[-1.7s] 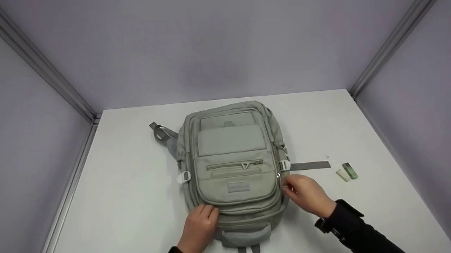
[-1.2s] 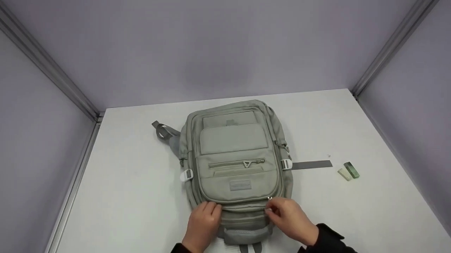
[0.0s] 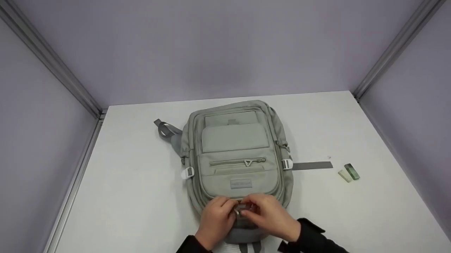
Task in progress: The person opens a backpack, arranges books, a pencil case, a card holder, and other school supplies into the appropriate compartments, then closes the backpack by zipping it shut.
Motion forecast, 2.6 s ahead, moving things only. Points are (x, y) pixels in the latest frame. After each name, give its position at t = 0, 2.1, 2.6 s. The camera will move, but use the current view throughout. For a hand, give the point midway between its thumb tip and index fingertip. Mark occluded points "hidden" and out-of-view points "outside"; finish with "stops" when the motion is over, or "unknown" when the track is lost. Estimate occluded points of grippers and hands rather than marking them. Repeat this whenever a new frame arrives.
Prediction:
left hand: (237, 204) (189, 172) unknown
right hand: (242, 206) (259, 190) unknown

